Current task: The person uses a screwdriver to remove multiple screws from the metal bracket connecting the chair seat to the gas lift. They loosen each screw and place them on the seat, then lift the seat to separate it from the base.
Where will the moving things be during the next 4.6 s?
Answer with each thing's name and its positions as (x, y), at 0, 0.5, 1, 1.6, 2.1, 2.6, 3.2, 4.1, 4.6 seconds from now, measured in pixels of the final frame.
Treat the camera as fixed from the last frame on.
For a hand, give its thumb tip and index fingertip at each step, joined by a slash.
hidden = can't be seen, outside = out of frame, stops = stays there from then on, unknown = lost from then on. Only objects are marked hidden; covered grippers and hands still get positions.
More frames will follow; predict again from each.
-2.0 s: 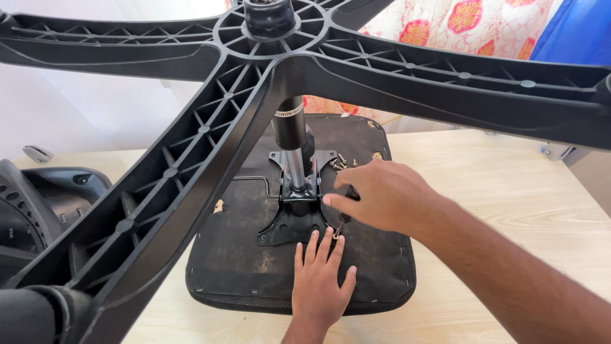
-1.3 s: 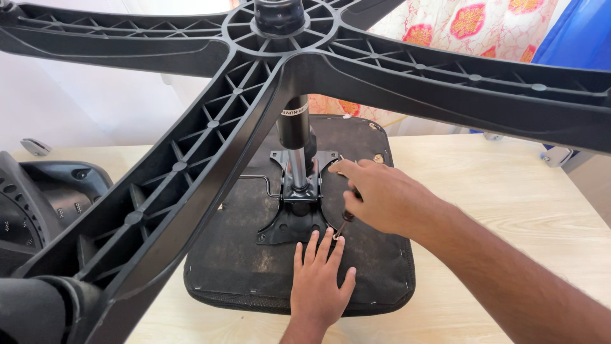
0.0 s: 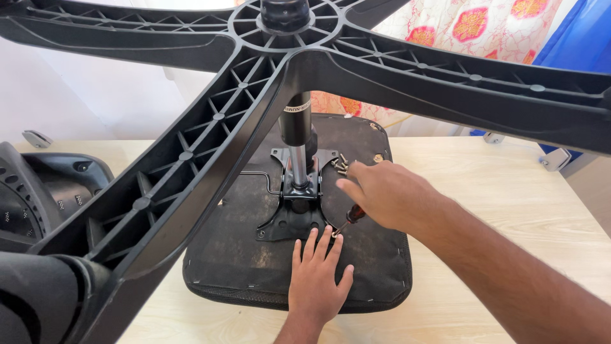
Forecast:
red and black screwdriver: (356, 211) (350, 208) (350, 209) (343, 207) (355, 211) (351, 209) stops
right hand: (350, 190)/(355, 178) (340, 188)/(359, 196) (341, 190)/(355, 195) (334, 201)/(327, 185) (351, 186)/(343, 177) (341, 184)/(355, 188) (339, 185)/(350, 181) (338, 198)/(344, 187) (340, 194)/(348, 189)

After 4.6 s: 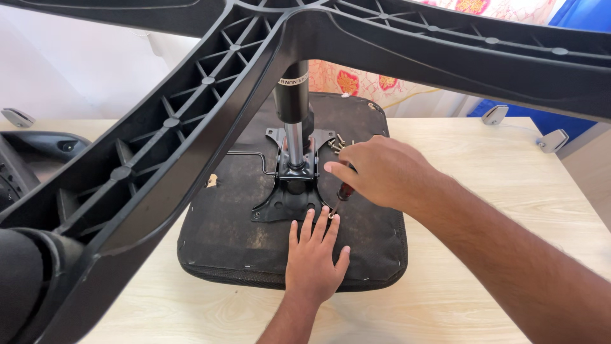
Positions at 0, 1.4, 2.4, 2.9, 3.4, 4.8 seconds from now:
right hand: (339, 174)/(346, 170) (341, 186)/(333, 169) (341, 174)/(325, 158) (328, 181)/(317, 142) (325, 176)/(323, 167) (351, 200)/(325, 176)

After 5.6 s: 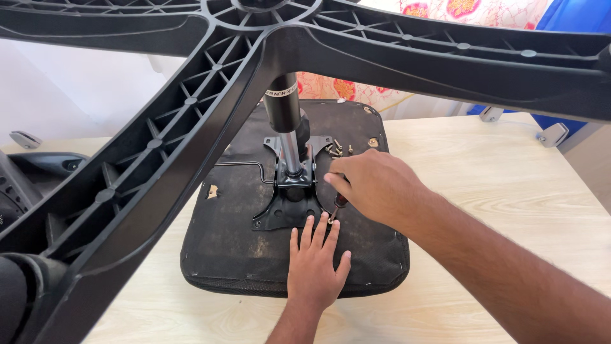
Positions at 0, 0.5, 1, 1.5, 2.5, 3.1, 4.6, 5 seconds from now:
red and black screwdriver: (342, 196) (338, 196) (335, 194) (347, 190) (345, 193) (358, 184) (483, 237) (507, 266)
left hand: (346, 253)/(334, 221) (347, 254)/(333, 221) (345, 253)/(332, 223) (346, 253)/(334, 223) (333, 231)/(327, 207) (333, 222)/(325, 217) (350, 227)/(345, 223) (374, 251)/(364, 244)
right hand: (333, 183)/(340, 180) (327, 178)/(331, 171) (333, 185)/(326, 174) (338, 188)/(322, 160) (354, 204)/(328, 182) (363, 193)/(349, 165) (484, 233)/(484, 203) (496, 226)/(485, 209)

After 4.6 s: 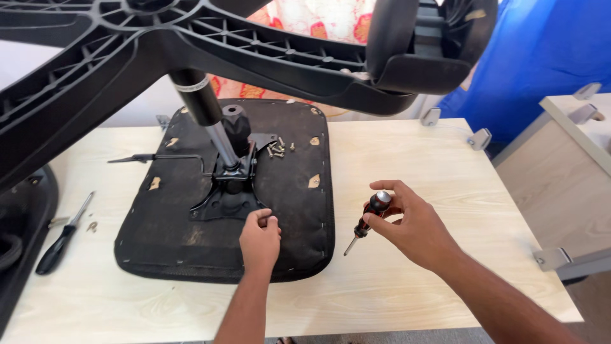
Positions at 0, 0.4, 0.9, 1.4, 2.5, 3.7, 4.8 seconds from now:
red and black screwdriver: (368, 220) (389, 246) (362, 262) (287, 256) (294, 264) (305, 265) (357, 250)
chair base with gas lift and bracket: (192, 85) (192, 85) (192, 85) (192, 85) (175, 85) (130, 69) (110, 62)
left hand: (273, 216)/(271, 213) (290, 237)/(285, 231) (277, 240)/(264, 230) (220, 140)/(173, 120) (211, 103)/(189, 90) (173, 94)/(136, 82) (281, 285)/(257, 248)
right hand: (366, 216)/(373, 190) (380, 210)/(377, 197) (319, 239)/(323, 242) (251, 274)/(253, 227) (252, 294)/(255, 238) (264, 293)/(266, 238) (351, 209)/(354, 215)

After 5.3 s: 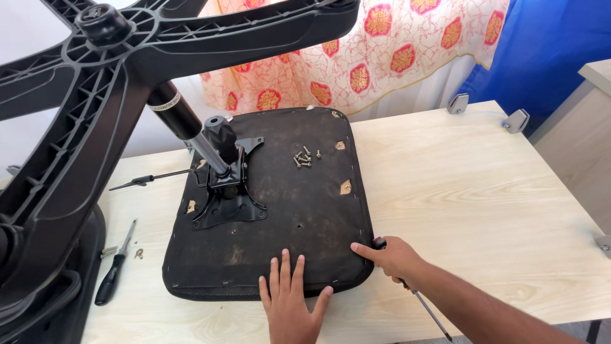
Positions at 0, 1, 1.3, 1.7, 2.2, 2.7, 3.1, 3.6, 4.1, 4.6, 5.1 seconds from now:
red and black screwdriver: (403, 279) (373, 291) (324, 306) (286, 334) (388, 231) (395, 218) (396, 226) (393, 226) (389, 226) (383, 220) (278, 242)
black chair seat: (269, 205) (267, 213) (261, 224) (257, 227) (250, 236) (249, 230) (254, 224) (241, 229) stops
chair base with gas lift and bracket: (165, 102) (165, 102) (165, 102) (165, 102) (165, 102) (165, 102) (165, 102) (129, 90) (128, 100) (123, 94) (125, 102)
left hand: (330, 288)/(299, 258) (283, 297)/(266, 273) (255, 304)/(240, 285) (222, 305)/(193, 290) (189, 315)/(144, 313) (171, 305)/(141, 300) (209, 238)/(99, 225) (34, 221)/(11, 193) outside outside (242, 286)/(228, 263)
right hand: (355, 247)/(380, 264) (335, 283)/(354, 293) (316, 322)/(324, 314) (287, 343)/(314, 330) (334, 230)/(358, 236) (350, 197)/(362, 210) (352, 198)/(361, 211) (347, 198)/(355, 209) (346, 197)/(357, 209) (348, 188)/(362, 193) (294, 201)/(288, 223)

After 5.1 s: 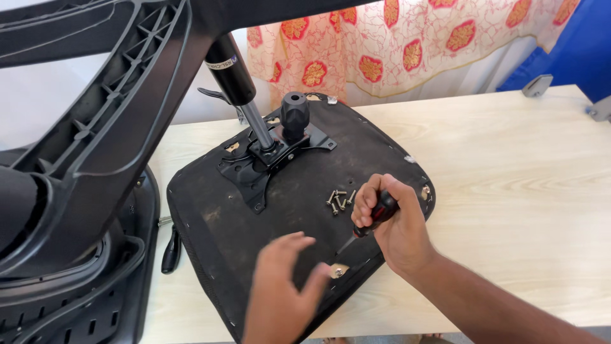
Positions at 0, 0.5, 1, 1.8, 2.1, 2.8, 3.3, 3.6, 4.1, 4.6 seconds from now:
red and black screwdriver: (368, 225) (358, 235) (353, 238) (358, 248) (356, 249) (328, 248) (326, 252) (322, 239) (332, 237) (336, 249)
left hand: (318, 267)/(302, 242) (348, 311)/(333, 270) (355, 314)/(341, 263) (340, 311)/(344, 267) (339, 309)/(345, 268) (337, 307)/(339, 266) (339, 310)/(340, 268) (336, 308)/(339, 267) (336, 308)/(340, 265) (337, 310)/(337, 269)
right hand: (389, 181)/(380, 205) (374, 196)/(365, 217) (365, 197)/(360, 218) (371, 211)/(362, 233) (369, 211)/(360, 235) (315, 259)/(314, 233) (305, 266)/(303, 245) (318, 249)/(306, 211) (324, 250)/(304, 208) (318, 259)/(301, 226)

